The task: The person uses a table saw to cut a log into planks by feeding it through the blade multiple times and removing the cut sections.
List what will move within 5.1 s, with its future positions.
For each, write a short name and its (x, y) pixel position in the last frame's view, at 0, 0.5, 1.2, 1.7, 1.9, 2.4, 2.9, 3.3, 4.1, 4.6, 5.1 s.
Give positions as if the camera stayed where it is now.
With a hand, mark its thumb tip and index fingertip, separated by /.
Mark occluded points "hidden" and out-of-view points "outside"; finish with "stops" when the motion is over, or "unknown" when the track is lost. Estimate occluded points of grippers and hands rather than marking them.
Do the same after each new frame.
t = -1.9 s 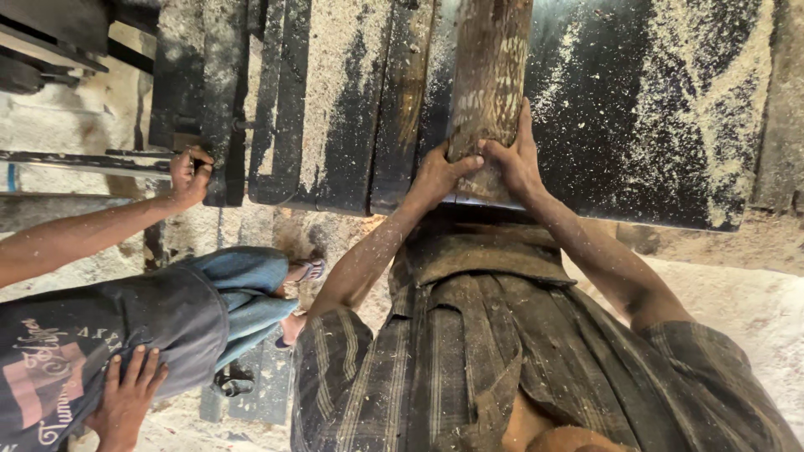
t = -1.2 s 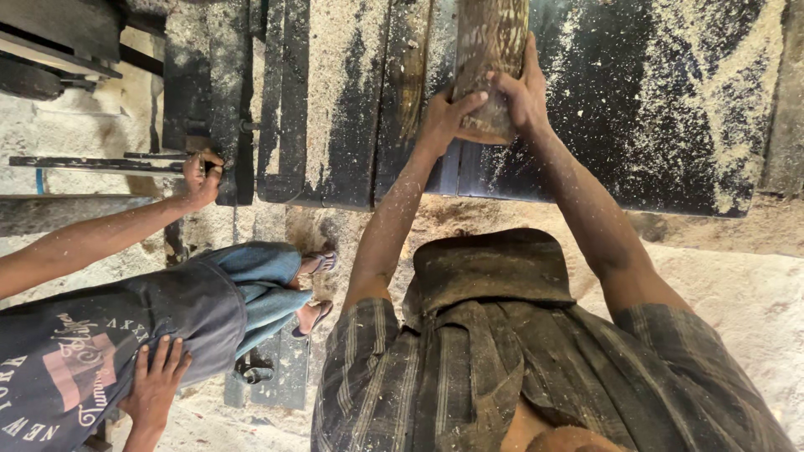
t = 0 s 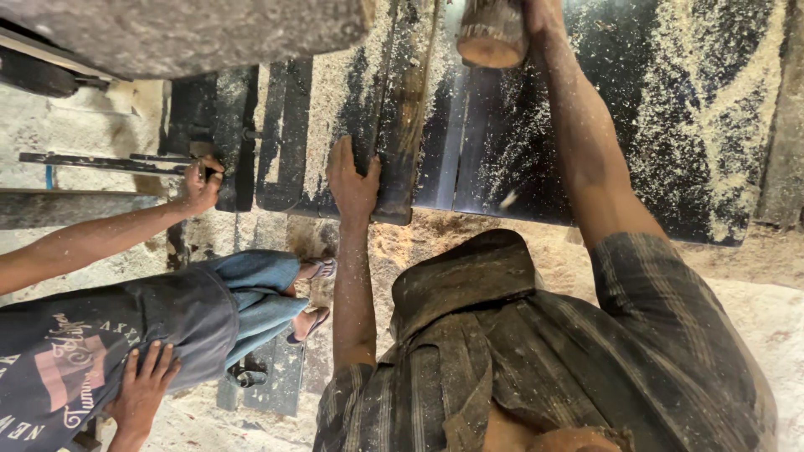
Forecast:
slender log with pale-banded bark: hidden hidden (566, 96) (512, 180) (492, 240) (472, 305) (481, 291) (484, 272) (494, 243) (498, 222) (494, 194)
left hand: (375, 161)/(344, 137) (372, 160)/(348, 138) (377, 156)/(349, 131) (438, 255)/(428, 230) (456, 286)/(469, 283) (445, 398)/(450, 387) (451, 385)/(459, 371) (454, 377)/(460, 362) (465, 346)/(468, 328) (471, 318)/(456, 281) (470, 276)/(454, 243)

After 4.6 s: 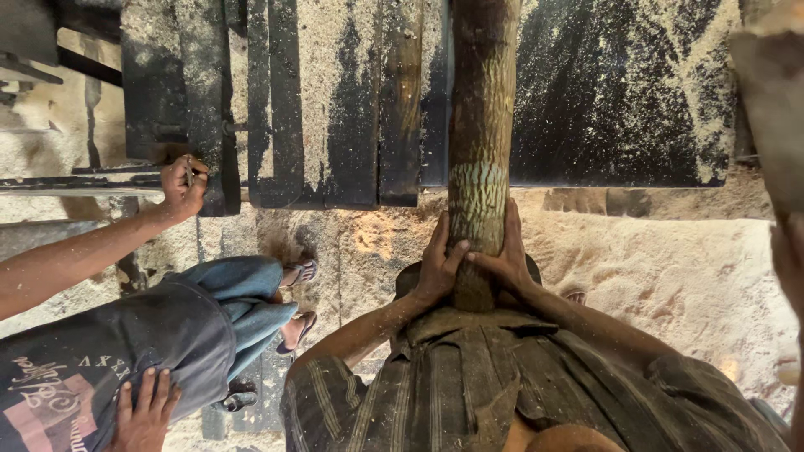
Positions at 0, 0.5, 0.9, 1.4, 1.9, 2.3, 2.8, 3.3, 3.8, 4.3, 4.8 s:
slender log with pale-banded bark: (482, 141) (476, 110) (473, 87) (468, 65) (463, 45) (458, 20) outside outside outside outside outside
left hand: (465, 241)/(444, 211) (459, 199)/(439, 172) (455, 160)/(438, 138) (451, 106)/(435, 90) (436, 122)/(423, 104) (433, 84)/(424, 70) (428, 37)/(420, 23) (423, 4)/outside (437, 27)/(415, 6) (446, 74)/(415, 53) (447, 198)/(424, 178)
right hand: (469, 258)/(512, 199) (467, 215)/(510, 156) (464, 180)/(507, 118) (460, 130)/(504, 66) (450, 142)/(496, 95) (449, 105)/(492, 57) (444, 59)/(490, 8) outside outside unknown

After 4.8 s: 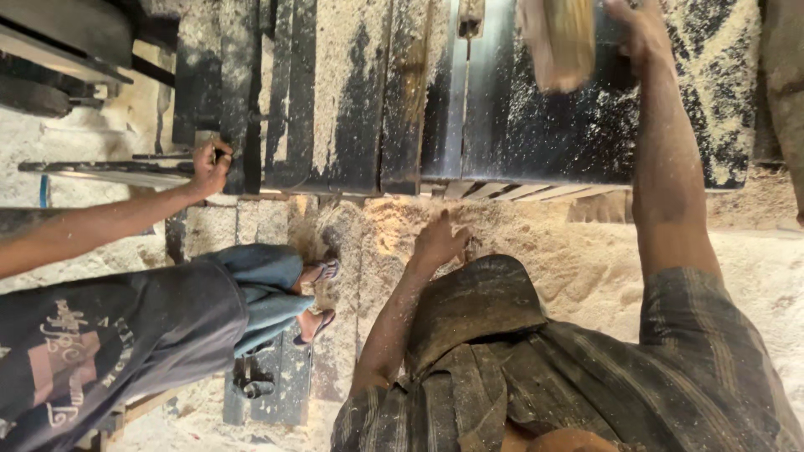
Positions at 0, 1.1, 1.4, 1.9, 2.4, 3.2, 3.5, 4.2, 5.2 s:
slender log with pale-banded bark: (559, 40) (445, 253) (458, 234) (451, 218) (442, 205) (450, 167) (418, 203) (507, 112) (533, 70)
left hand: (470, 226)/(448, 205) (448, 412)/(422, 348) (461, 398)/(419, 334) (453, 401)/(408, 328) (437, 367)/(413, 299) (454, 320)/(416, 255) (444, 323)/(402, 265) (486, 239)/(457, 177) (500, 183)/(482, 156)
right hand: (611, 2)/outside (418, 314)/(464, 253) (427, 309)/(467, 246) (425, 308)/(470, 245) (413, 275)/(464, 217) (423, 234)/(480, 185) (416, 275)/(454, 215) (497, 269)/(528, 182) (501, 196)/(538, 166)

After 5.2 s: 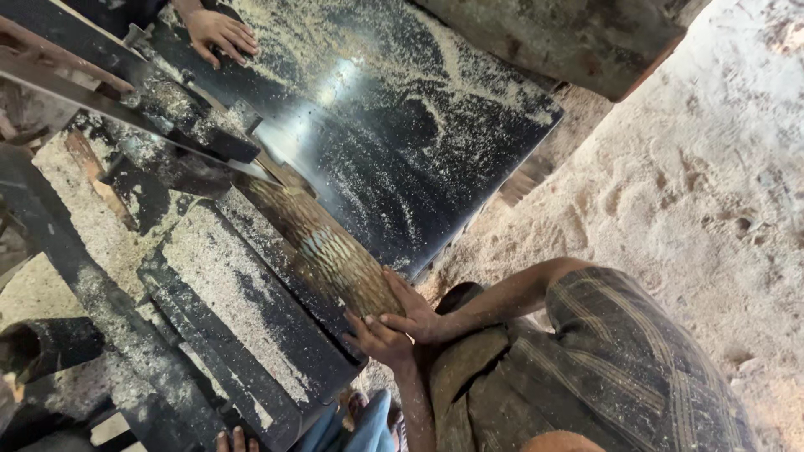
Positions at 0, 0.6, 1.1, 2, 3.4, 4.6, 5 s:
slender log with pale-banded bark: (314, 239) (305, 237) (274, 224) hidden hidden hidden hidden
thick gray-brown log: (559, 35) (559, 35) (559, 35) (517, 80) (445, 286) (461, 351) (449, 336)
left hand: (369, 318)/(347, 309) (330, 285)/(311, 278) (290, 247)/(275, 247) (326, 276)/(304, 274) (488, 397)/(452, 358) outside/(500, 451) outside/(485, 433)
right hand: (383, 318)/(386, 270) (367, 293)/(371, 249) (425, 236)/(439, 203) (568, 101)/(624, 65) (517, 330)/(498, 312) (573, 407)/(549, 376) (557, 401)/(534, 364)

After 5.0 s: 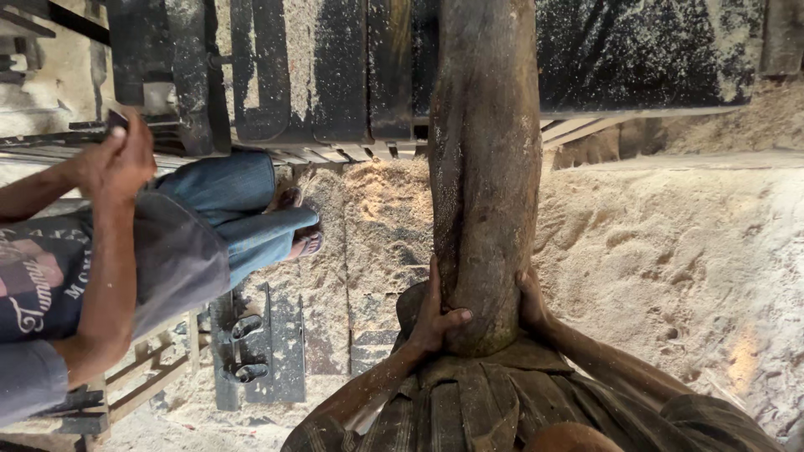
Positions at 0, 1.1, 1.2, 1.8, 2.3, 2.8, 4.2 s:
thick gray-brown log: (486, 169) (496, 38) (504, 18) outside outside outside hidden
left hand: (468, 315)/(432, 254) (470, 184)/(438, 142) (473, 165)/(442, 124) (477, 84)/(450, 57) (476, 16)/(445, 6) outside (351, 185)/(359, 179)
right hand: (522, 277)/(504, 251) (527, 151)/(509, 144) (530, 135)/(521, 122) (534, 52)/(531, 45) outside outside outside

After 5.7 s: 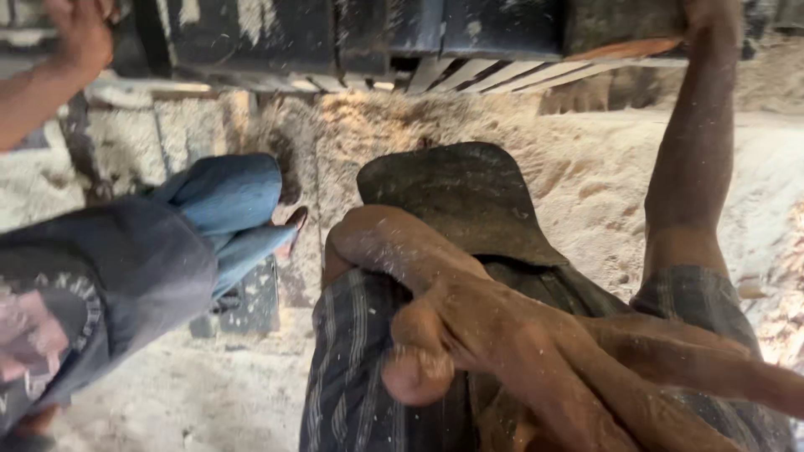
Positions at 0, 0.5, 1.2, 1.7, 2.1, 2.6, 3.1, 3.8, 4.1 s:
thick gray-brown log: (624, 28) (582, 41) (503, 115) (500, 118) (503, 124) (502, 112) (515, 49) outside outside
left hand: (410, 351)/(621, 420) (529, 26)/(510, 11) (451, 222)/(451, 216) (452, 233)/(453, 230) (453, 236)/(452, 229) (453, 225)/(452, 219) (498, 202)/(450, 148) (499, 116)/(447, 68) (502, 66)/(448, 21)
right hand: (604, 16)/outside (572, 37)/outside (494, 255)/(545, 190) (497, 264)/(543, 195) (497, 267)/(542, 199) (495, 259)/(542, 193) (500, 218)/(549, 153) (506, 126)/(557, 58) (511, 77)/(564, 9)

